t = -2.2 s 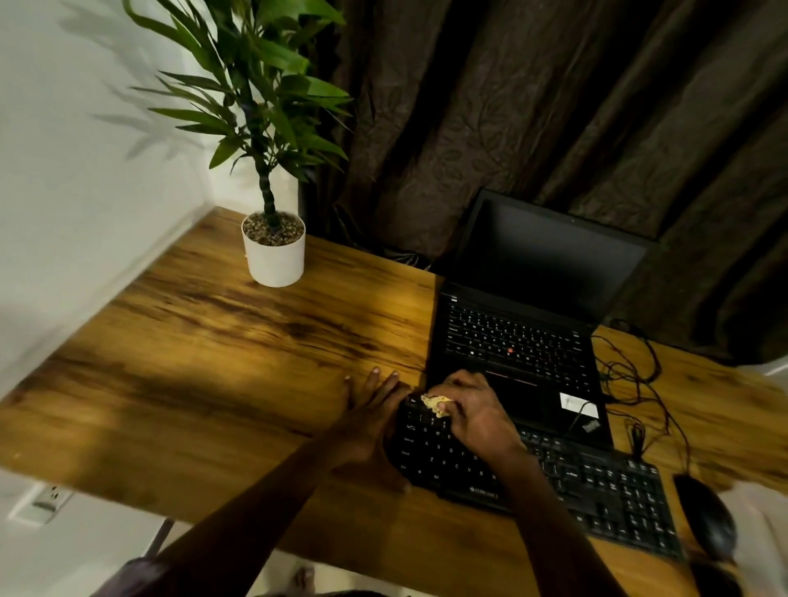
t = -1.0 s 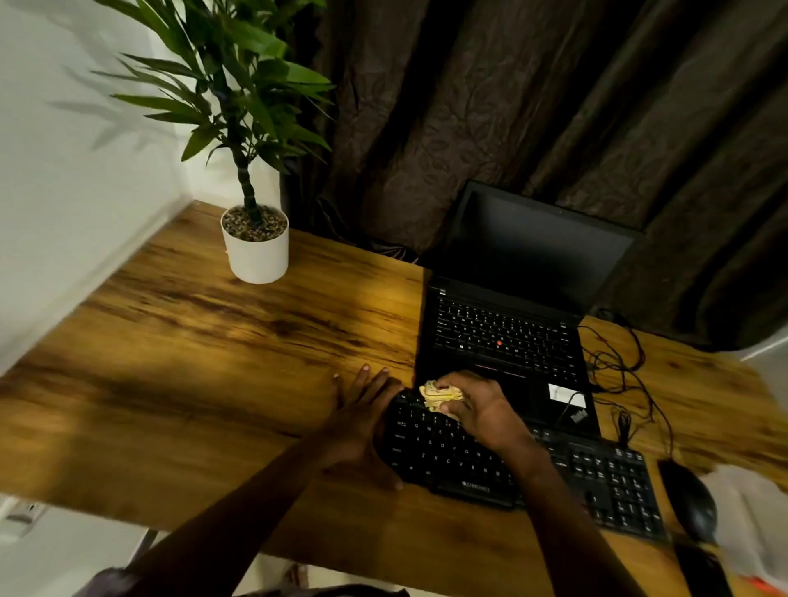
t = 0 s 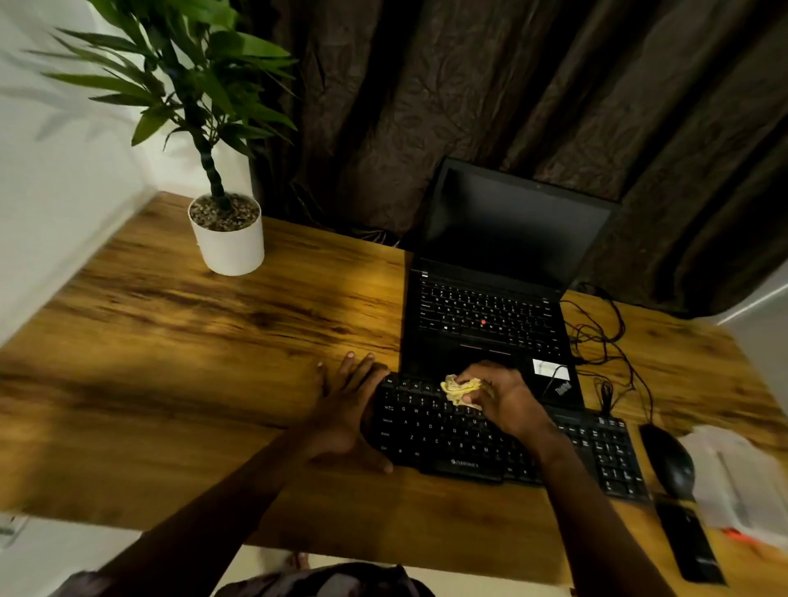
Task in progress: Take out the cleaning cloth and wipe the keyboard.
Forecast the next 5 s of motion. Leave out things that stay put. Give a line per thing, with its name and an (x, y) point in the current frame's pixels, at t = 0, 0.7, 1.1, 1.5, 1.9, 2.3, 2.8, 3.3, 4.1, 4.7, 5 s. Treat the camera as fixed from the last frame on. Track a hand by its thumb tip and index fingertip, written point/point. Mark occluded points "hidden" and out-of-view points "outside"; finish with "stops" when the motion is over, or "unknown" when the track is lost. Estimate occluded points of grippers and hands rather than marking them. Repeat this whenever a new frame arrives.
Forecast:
yellow cleaning cloth: (461, 390) (498, 396) (485, 396) (496, 396) (488, 401) (506, 409) (476, 407) (465, 406) (451, 399) (428, 397) (413, 395)
right hand: (471, 400)/(458, 387) (514, 402)/(497, 393) (502, 407)/(481, 390) (516, 411)/(492, 391) (508, 413)/(486, 397) (519, 421)/(502, 403) (491, 416)/(469, 398) (479, 412)/(461, 399) (460, 407)/(448, 392) (436, 401)/(425, 389) (422, 400)/(410, 388)

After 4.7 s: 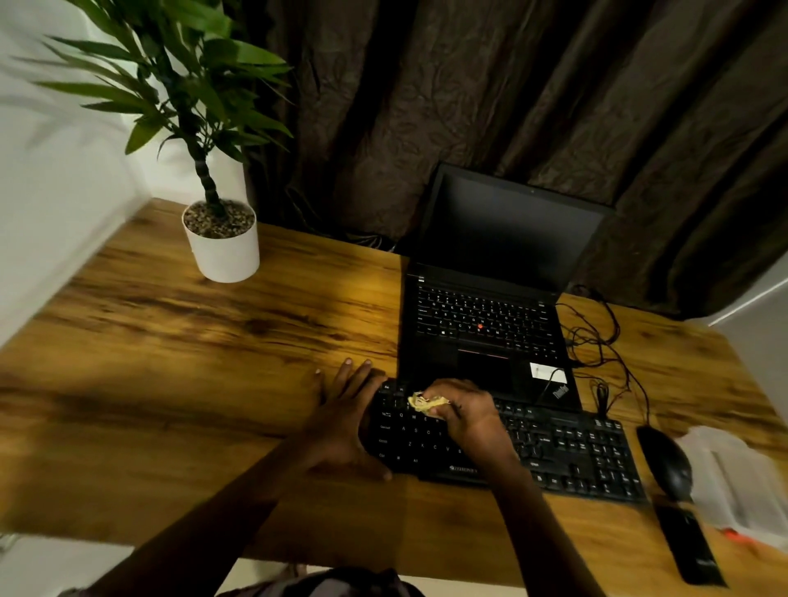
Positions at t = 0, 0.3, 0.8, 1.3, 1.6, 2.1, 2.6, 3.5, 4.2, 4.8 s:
yellow cleaning cloth: (427, 402) (412, 401) (388, 398) (396, 408) (386, 408) (393, 404) (400, 407) (451, 409) (451, 415) (499, 421)
right hand: (435, 407)/(424, 395) (421, 406)/(409, 394) (395, 402)/(384, 391) (405, 405)/(389, 402) (396, 405)/(381, 404) (397, 405)/(386, 398) (403, 408)/(392, 404) (459, 418)/(445, 402) (456, 422)/(443, 406) (506, 431)/(492, 414)

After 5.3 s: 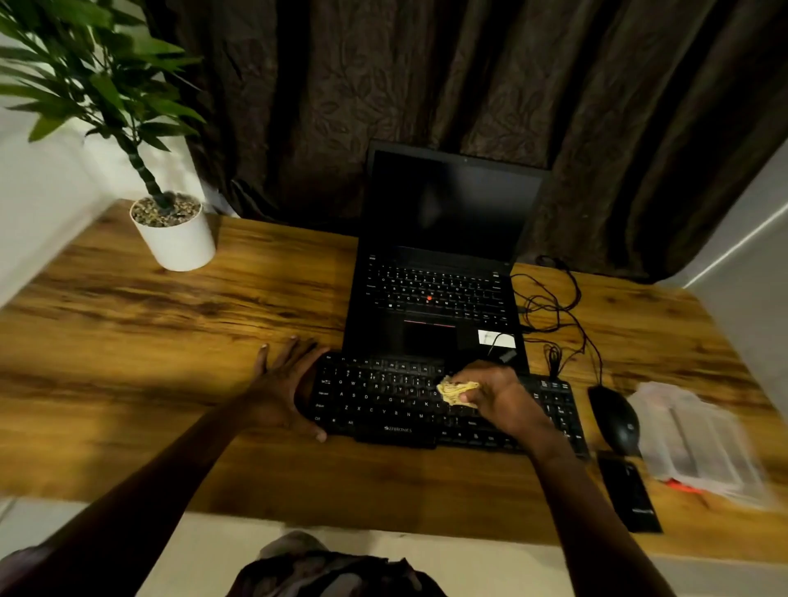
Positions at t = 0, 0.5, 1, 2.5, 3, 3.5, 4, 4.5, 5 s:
yellow cleaning cloth: (457, 391) (465, 394) (459, 399) (403, 396) (378, 393) (349, 391) (320, 387) (314, 399) (326, 402)
right hand: (465, 398)/(448, 385) (474, 402)/(458, 389) (467, 408)/(451, 391) (413, 399)/(398, 388) (388, 396)/(372, 385) (356, 396)/(343, 382) (327, 391)/(315, 378) (319, 402)/(306, 391) (333, 406)/(321, 393)

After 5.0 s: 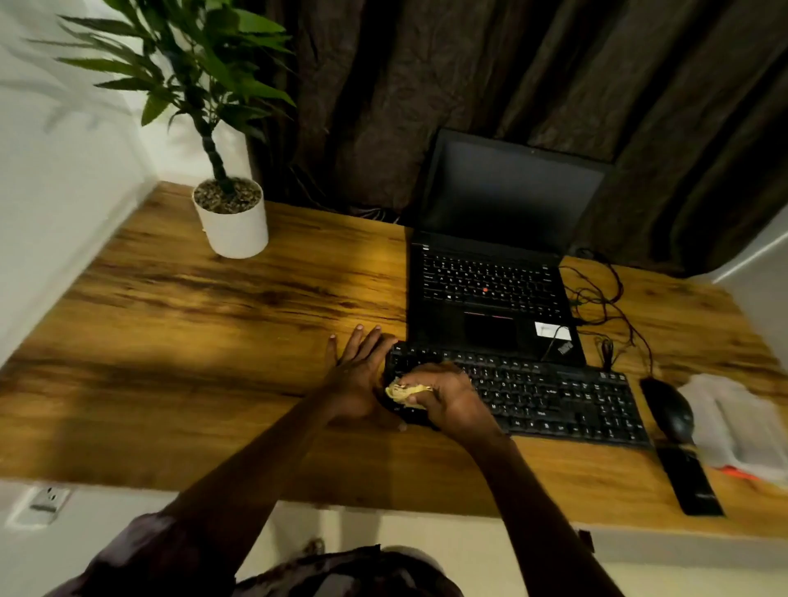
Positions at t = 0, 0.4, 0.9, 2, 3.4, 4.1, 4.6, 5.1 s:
yellow cleaning cloth: (405, 393) (429, 394) (459, 396) (519, 407) (498, 414) (428, 414) (415, 411) (515, 416)
left hand: (400, 428)/(393, 334) (406, 431)/(395, 335) (407, 430)/(396, 336) (406, 429)/(389, 337) (419, 427)/(393, 377) (409, 426)/(383, 376) stops
right hand: (412, 396)/(399, 384) (439, 399)/(425, 384) (468, 401)/(452, 385) (528, 415)/(515, 396) (506, 418)/(490, 407) (436, 412)/(419, 399) (421, 410)/(408, 396) (521, 419)/(508, 401)

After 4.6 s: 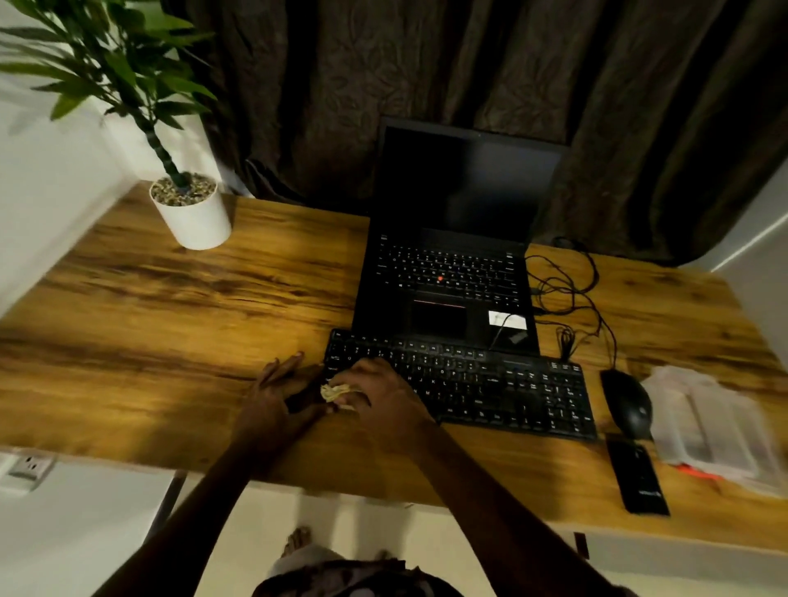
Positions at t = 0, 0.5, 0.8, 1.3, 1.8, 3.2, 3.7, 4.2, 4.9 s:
yellow cleaning cloth: (337, 394) (445, 402) (452, 390) (539, 364) (565, 364) (570, 367) (559, 367) (578, 371) (547, 376)
left hand: (327, 405)/(319, 365) (330, 406)/(319, 361) (403, 426)/(385, 375) (443, 433)/(431, 394) stops
right hand: (343, 392)/(334, 379) (449, 405)/(440, 387) (458, 394)/(448, 375) (554, 373)/(535, 352) (582, 374)/(557, 357) (575, 371)/(573, 353) (577, 373)/(554, 355) (568, 383)/(569, 366) (560, 384)/(541, 364)

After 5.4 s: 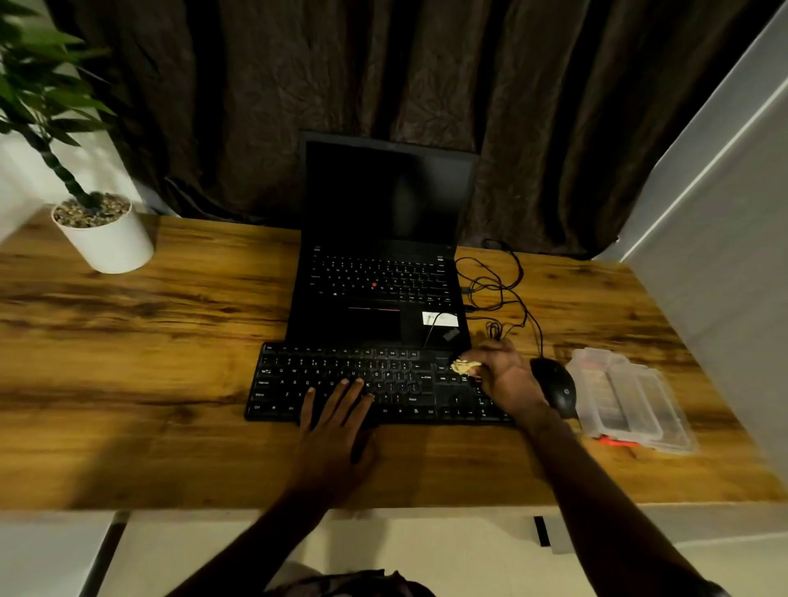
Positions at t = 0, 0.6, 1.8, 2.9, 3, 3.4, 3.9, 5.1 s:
yellow cleaning cloth: (465, 367) (450, 368) (470, 376) (475, 381) (463, 381) (505, 380) (506, 380) (486, 389)
right hand: (481, 369)/(463, 354) (463, 368)/(446, 354) (481, 380)/(465, 365) (489, 384)/(471, 368) (477, 384)/(458, 368) (515, 390)/(496, 370) (516, 390)/(504, 370) (502, 410)/(483, 379)

